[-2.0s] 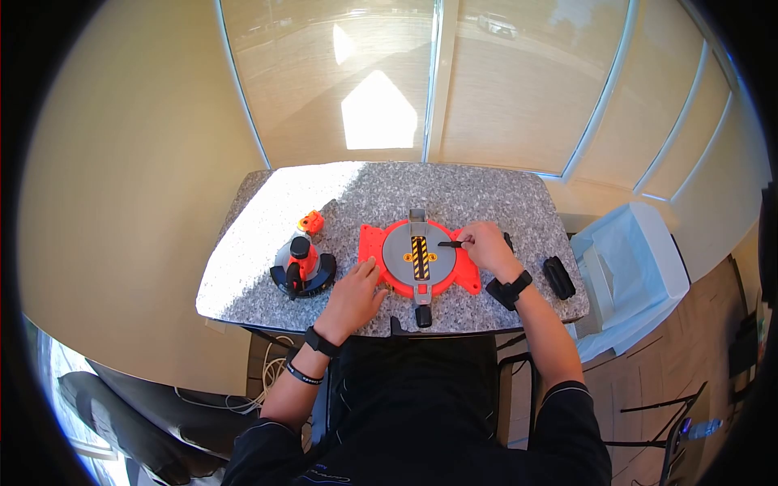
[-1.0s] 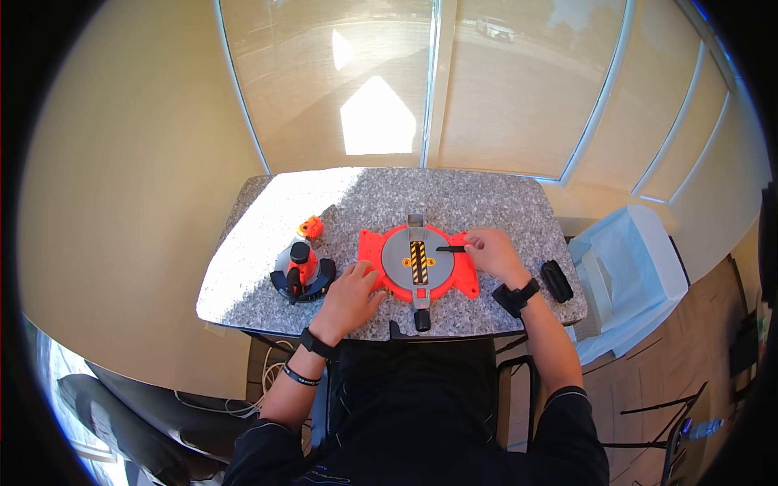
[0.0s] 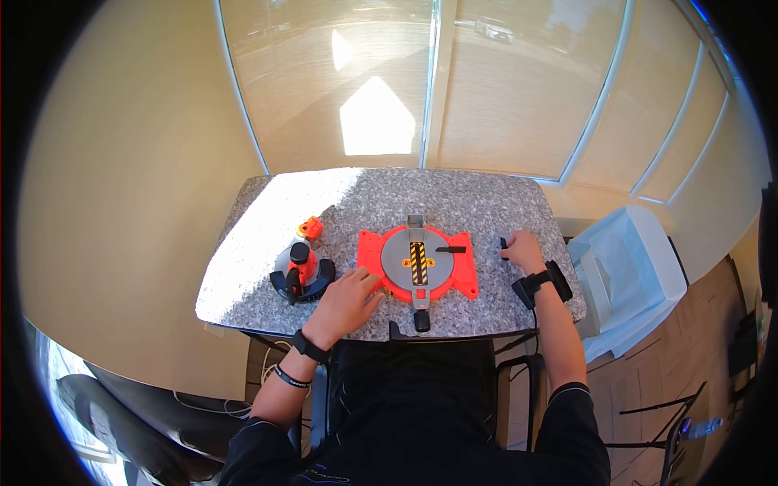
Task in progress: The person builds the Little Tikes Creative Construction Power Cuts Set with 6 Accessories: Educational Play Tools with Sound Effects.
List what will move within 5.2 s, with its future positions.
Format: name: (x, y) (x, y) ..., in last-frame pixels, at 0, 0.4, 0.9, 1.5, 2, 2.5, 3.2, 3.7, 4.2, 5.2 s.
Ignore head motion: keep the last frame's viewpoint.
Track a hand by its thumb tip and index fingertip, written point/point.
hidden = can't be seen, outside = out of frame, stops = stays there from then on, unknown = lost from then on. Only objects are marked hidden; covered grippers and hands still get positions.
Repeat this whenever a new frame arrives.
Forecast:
black plastic fence piece: (503, 248) (503, 247) (506, 245) (483, 250) (448, 270) (438, 278) (387, 245) stops
left hand: (380, 294)/(379, 278) (382, 293)/(380, 280) (384, 293)/(382, 281) (401, 290)/(402, 271) (422, 292)/(430, 271) (420, 284)/(426, 273) (373, 242)/(383, 237) stops
right hand: (499, 252)/(510, 244) (500, 253)/(509, 243) (507, 250)/(510, 239) (487, 253)/(490, 248) (452, 276)/(450, 265) (437, 286)/(437, 269) (459, 289)/(457, 275) stops

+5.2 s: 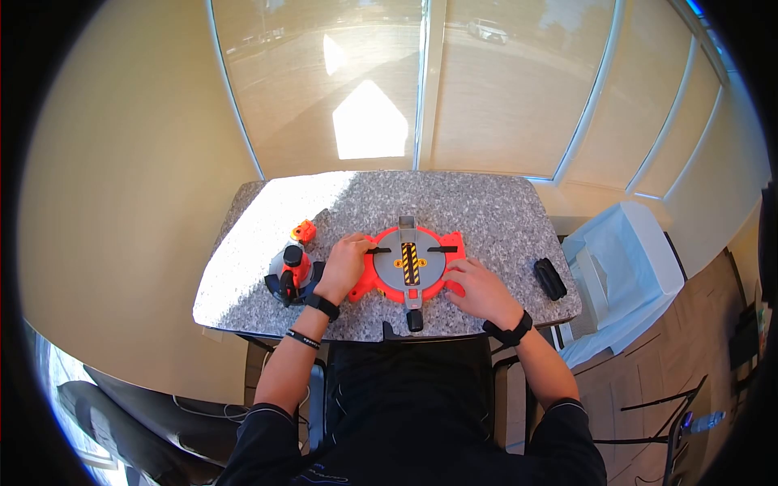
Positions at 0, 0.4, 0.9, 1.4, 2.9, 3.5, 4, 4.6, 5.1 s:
red and black toy miter saw head: (295, 267) (295, 267) (295, 267) (295, 267) (297, 266) (298, 263) (306, 255) (371, 268) (384, 274)
left hand: (362, 249)/(373, 244) (372, 258)/(376, 243) (381, 275)/(380, 242) (296, 245)/(294, 227) (276, 259)/(270, 274) (276, 253)/(269, 264) (285, 241)/(275, 247) (352, 248)/(335, 248) (370, 253)/(351, 250)
right hand: (449, 292)/(447, 279) (449, 292)/(446, 279) (449, 292)/(446, 278) (448, 292)/(446, 278) (449, 291)/(447, 277) (448, 285)/(446, 272) (431, 262)/(427, 242) (402, 252)/(379, 208) (407, 248)/(385, 221)

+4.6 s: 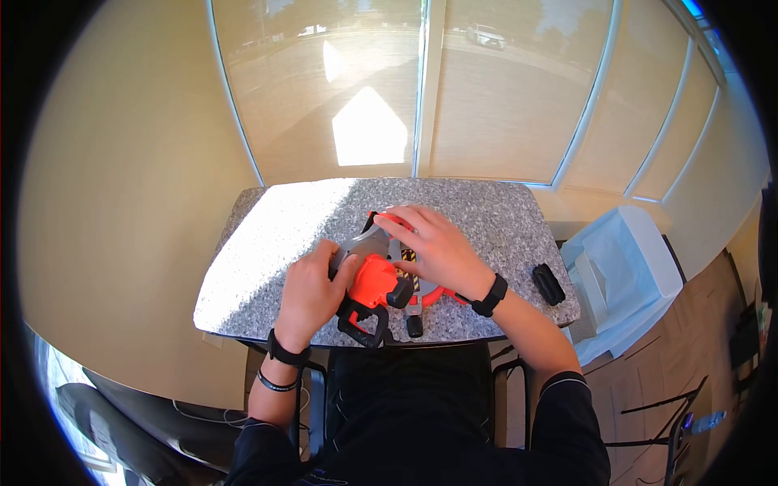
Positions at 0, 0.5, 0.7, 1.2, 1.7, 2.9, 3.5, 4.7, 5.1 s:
red and black toy miter saw head: (372, 276) (384, 281) (386, 281) (387, 278) (410, 235) (426, 204) (426, 206) (425, 222) (425, 225)
left hand: (353, 256)/(337, 255) (371, 261)/(352, 258) (375, 262)/(356, 256) (378, 258)/(362, 241) (347, 240)/(342, 212) (385, 299)/(381, 277) (383, 298)/(382, 274) (382, 299)/(379, 285) (384, 299)/(380, 287)
right hand: (402, 260)/(380, 216) (407, 255)/(385, 229) (404, 252)/(384, 231) (411, 259)/(395, 228) (425, 237)/(421, 195) (417, 220)/(417, 203) (420, 222)/(420, 212) (418, 230)/(414, 210) (419, 229)/(412, 214)

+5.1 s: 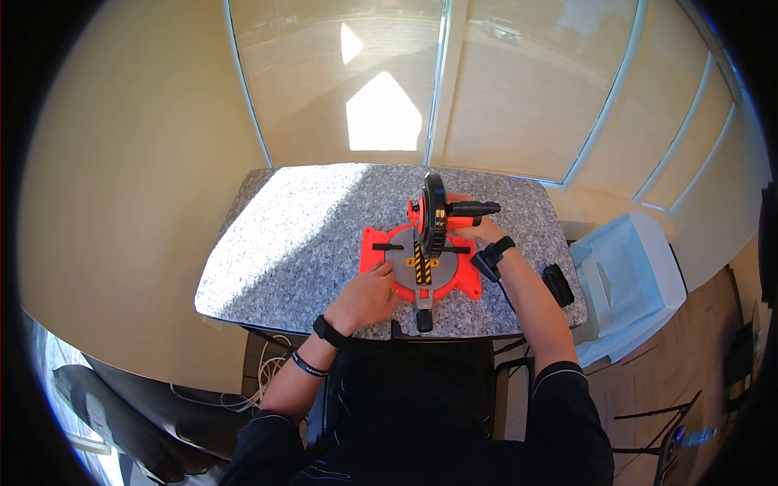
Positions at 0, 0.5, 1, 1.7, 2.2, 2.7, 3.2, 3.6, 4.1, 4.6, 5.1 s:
red and black toy miter saw head: (441, 216) (440, 219) (442, 220) (442, 220) (440, 220) (440, 227) (439, 239) (438, 245) (437, 250) (437, 249) (438, 239)
left hand: (395, 291)/(391, 278) (394, 290)/(392, 277) (387, 287)/(391, 274) (371, 286)/(375, 270) stops
right hand: (435, 221)/(428, 205) (437, 226)/(430, 195) (455, 233)/(449, 203) (502, 209)/(494, 191) (483, 219)/(480, 208) (484, 236)/(481, 226) (481, 265)/(474, 254) (476, 282)/(470, 273) (472, 290)/(467, 282) (471, 288)/(467, 277) (478, 267)/(473, 254)

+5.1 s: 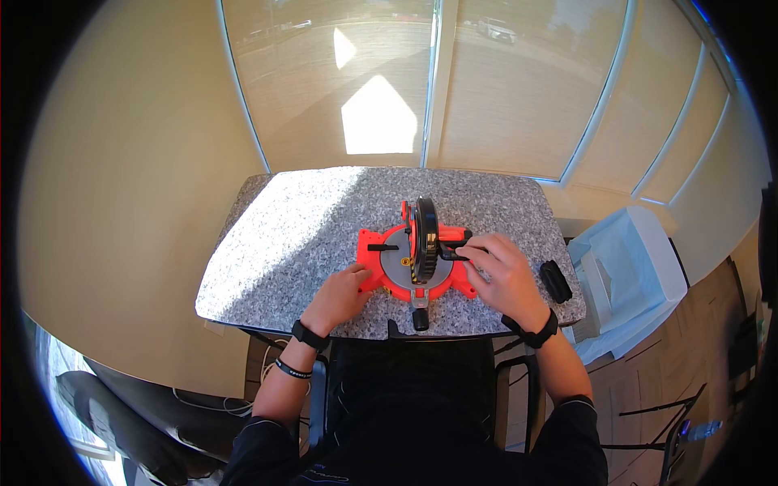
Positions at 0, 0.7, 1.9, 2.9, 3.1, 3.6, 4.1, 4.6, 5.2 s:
right hand: (470, 264)/(464, 250) (473, 233)/(468, 218) (467, 259)/(465, 249) (459, 287)/(458, 278) (459, 289)/(457, 280) (461, 286)/(458, 277) (465, 270)/(463, 253) (475, 259)/(470, 232) (528, 247)/(532, 218)

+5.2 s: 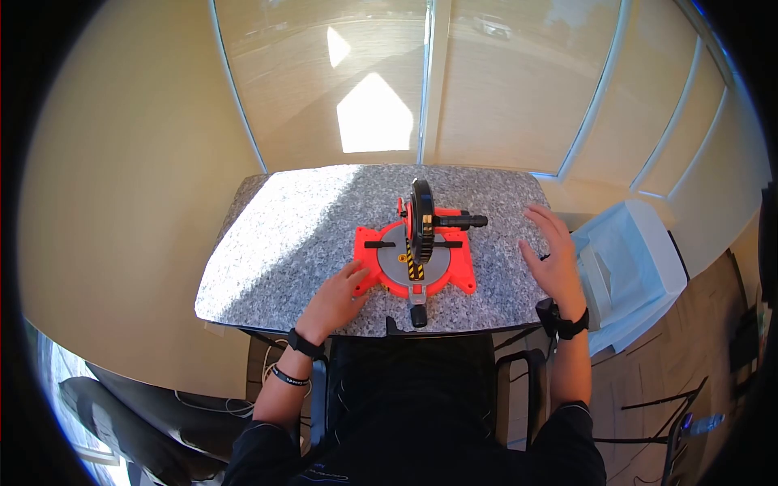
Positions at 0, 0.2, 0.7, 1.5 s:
black oblong toy dust bag: (553, 275) (553, 275) (555, 270) (541, 246)
left hand: (364, 294)/(368, 266) (367, 297)/(372, 273) (371, 300)/(376, 287) (370, 284)/(374, 267)
right hand: (524, 241)/(528, 212) (540, 256)/(545, 237) (553, 290)/(562, 278) (552, 287)/(553, 269)

